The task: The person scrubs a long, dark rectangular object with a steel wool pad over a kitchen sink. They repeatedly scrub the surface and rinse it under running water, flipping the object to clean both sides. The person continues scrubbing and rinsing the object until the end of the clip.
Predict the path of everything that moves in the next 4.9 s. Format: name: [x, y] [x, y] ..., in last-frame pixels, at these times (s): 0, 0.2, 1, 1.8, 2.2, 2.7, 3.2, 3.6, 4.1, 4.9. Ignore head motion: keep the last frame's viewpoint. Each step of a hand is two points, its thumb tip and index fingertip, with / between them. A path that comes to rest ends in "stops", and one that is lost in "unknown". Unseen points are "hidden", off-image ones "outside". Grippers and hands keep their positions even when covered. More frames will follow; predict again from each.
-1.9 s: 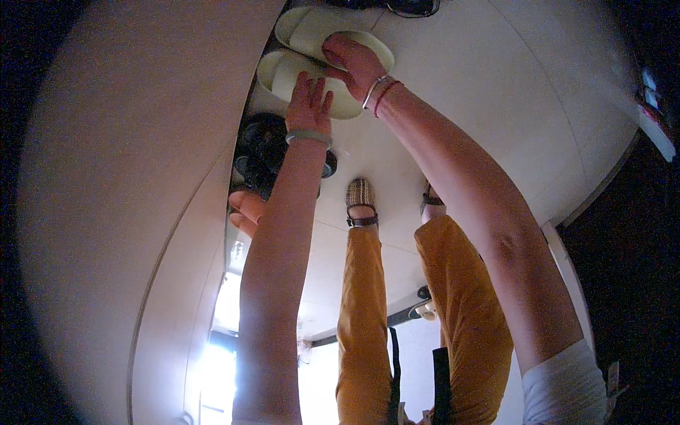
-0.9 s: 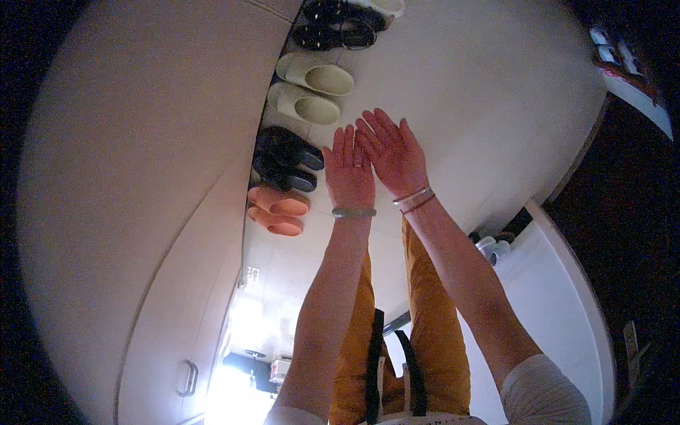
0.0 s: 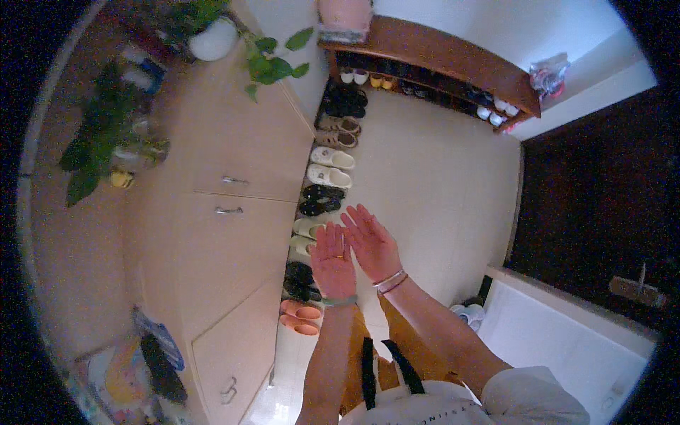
left hand: [309, 246]/[321, 225] [286, 231]/[294, 206] [263, 332]/[267, 294] [230, 241]/[238, 198] [212, 213]/[210, 192] [141, 193]/[138, 186] [154, 190]/[151, 177] [157, 199]/[154, 188] [189, 174]/[179, 174] [202, 142]/[198, 136]
right hand: [377, 216]/[356, 206] [359, 190]/[337, 180] [351, 275]/[312, 262] [320, 154]/[280, 156] [228, 160]/[218, 157] [153, 135]/[157, 122] [146, 126]/[153, 131] [150, 129]/[156, 132] [201, 107]/[197, 108] [228, 94]/[214, 102]

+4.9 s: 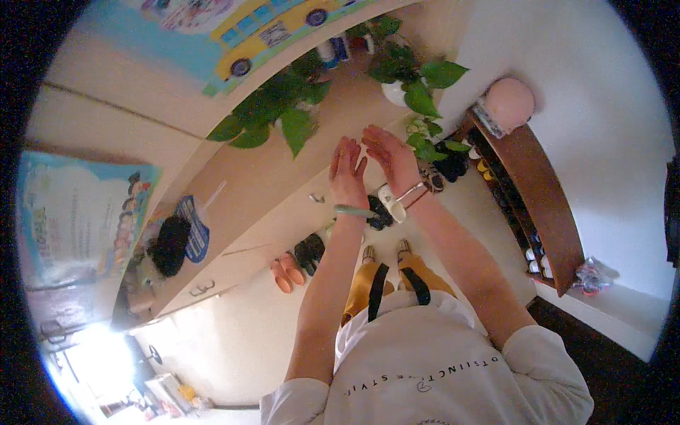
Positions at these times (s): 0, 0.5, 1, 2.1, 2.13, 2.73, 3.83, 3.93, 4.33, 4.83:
left hand: [345, 149]/[343, 137] [233, 200]/[227, 191] [209, 212]/[208, 200] [270, 224]/[290, 201] [266, 229]/[287, 205] [206, 333]/[207, 302] [177, 387]/[168, 374] [173, 387]/[164, 374] [153, 377]/[146, 367] [128, 353]/[123, 343]
right hand: [382, 135]/[369, 127] [234, 190]/[234, 187] [235, 181]/[235, 176] [343, 220]/[322, 203] [343, 223]/[320, 206] [260, 296]/[233, 281] [163, 347]/[160, 352] [158, 347]/[157, 353] [138, 341]/[139, 347] [122, 325]/[120, 327]

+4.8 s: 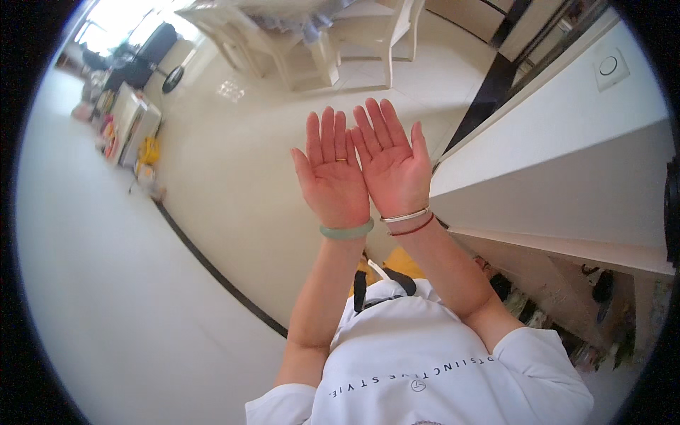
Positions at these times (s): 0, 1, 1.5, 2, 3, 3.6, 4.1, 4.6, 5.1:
left hand: [292, 149]/[314, 113] outside outside outside [585, 24]/[593, 32] [619, 65]/[624, 73] [626, 69]/[630, 75] [614, 62]/[616, 65] [606, 59]/[606, 62]
right hand: [420, 122]/[384, 101] outside outside outside [601, 52]/[601, 48] [630, 93]/[630, 89] [636, 94]/[635, 88] [624, 80]/[621, 75] [617, 77]/[614, 74]

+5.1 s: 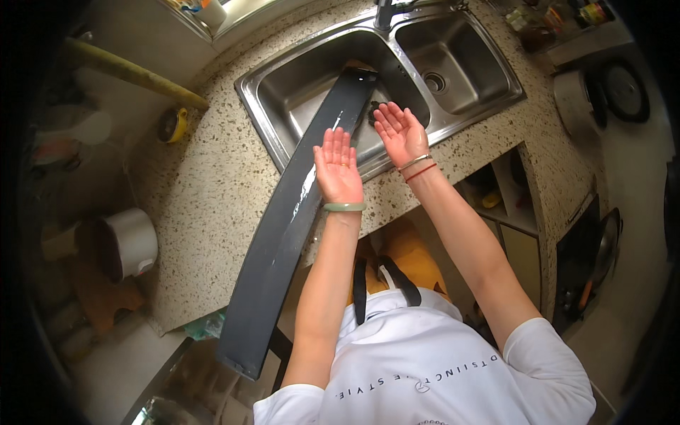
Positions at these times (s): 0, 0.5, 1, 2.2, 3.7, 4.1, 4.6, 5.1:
long dark rectangular tray: [294, 202] [294, 202] [306, 194] [292, 218] [297, 207] [299, 202] [303, 198] [303, 195]
steel wool pad: [375, 109] [370, 122] [361, 111] [318, 138] [310, 148] [308, 162] [327, 128] [323, 107]
left hand: [314, 146]/[330, 129] [323, 143]/[329, 139] [316, 156]/[321, 156] [310, 222]/[271, 186] [312, 206]/[274, 170] [316, 184]/[282, 149] [326, 178]/[291, 145] [327, 176]/[296, 135]
right hand: [406, 109]/[388, 106] [372, 129]/[368, 121] [365, 117]/[359, 107] [322, 148]/[315, 142] [321, 151]/[310, 144] [313, 170]/[311, 165] [324, 135]/[326, 126] [322, 113]/[324, 106]

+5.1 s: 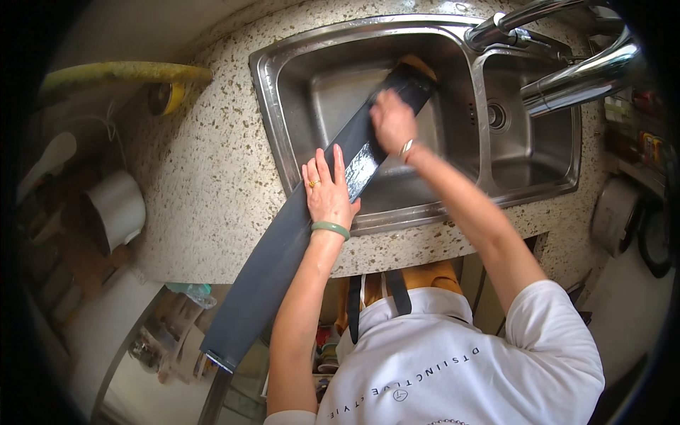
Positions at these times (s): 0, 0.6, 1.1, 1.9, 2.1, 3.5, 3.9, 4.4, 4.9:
long dark rectangular tray: [319, 199] [321, 194] [323, 192] [308, 211] [298, 226] [283, 249] [275, 265] [265, 280] [261, 284]
steel wool pad: [378, 101] [382, 105] [396, 109] [341, 165] [329, 174] [237, 313] [269, 252] [215, 341] [223, 341]
left hand: [355, 200]/[335, 144] [361, 189]/[349, 131] [364, 184]/[354, 127] [347, 213]/[322, 168] [308, 269]/[268, 232] [198, 325]/[192, 316] [196, 338]/[199, 321] [194, 344]/[200, 322] [190, 348]/[195, 322]
right hand: [375, 112]/[380, 102] [381, 113]/[386, 107] [394, 116]/[396, 110] [349, 170]/[346, 161] [338, 181]/[333, 173] [253, 307]/[245, 306] [280, 250]/[267, 247] [229, 339]/[217, 337] [234, 348]/[228, 347]

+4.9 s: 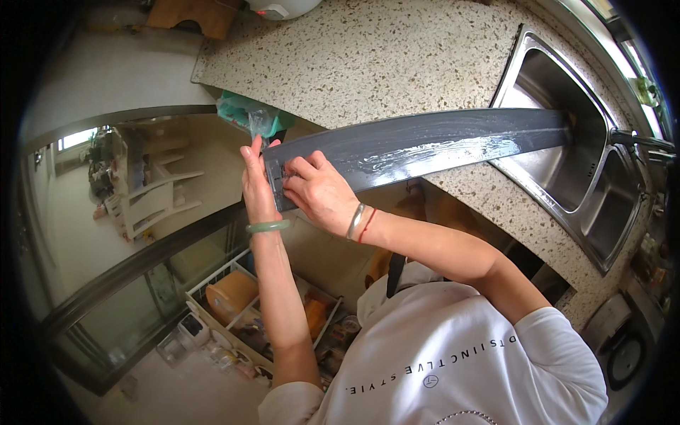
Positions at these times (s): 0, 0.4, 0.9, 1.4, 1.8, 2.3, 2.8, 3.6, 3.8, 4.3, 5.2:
long dark rectangular tray: [414, 147] [412, 147] [411, 147] [412, 148] [400, 151] [399, 150] [391, 152] [390, 163] [396, 161] [402, 152] [386, 153]
steel wool pad: [289, 176] [322, 172] [325, 169] [291, 184] [295, 186] [274, 185] [271, 166] [308, 163] [310, 175] [309, 173] hidden
left hand: [239, 148]/[260, 136] [235, 152]/[258, 139] [233, 157]/[257, 140] [236, 165]/[272, 144] [241, 161]/[276, 142] [232, 165]/[275, 142] [235, 165]/[280, 141] [243, 152]/[290, 162] [245, 144]/[291, 158] [249, 132]/[291, 132] [248, 139]/[288, 135]
right hand: [293, 195]/[288, 188] [331, 182]/[327, 177] [335, 177]/[334, 170] [302, 196]/[294, 181] [309, 193]/[302, 181] [282, 185]/[280, 176] [281, 164]/[279, 159] [303, 165]/[302, 160] [312, 179]/[308, 173] [309, 179]/[297, 179] [321, 186]/[313, 177]

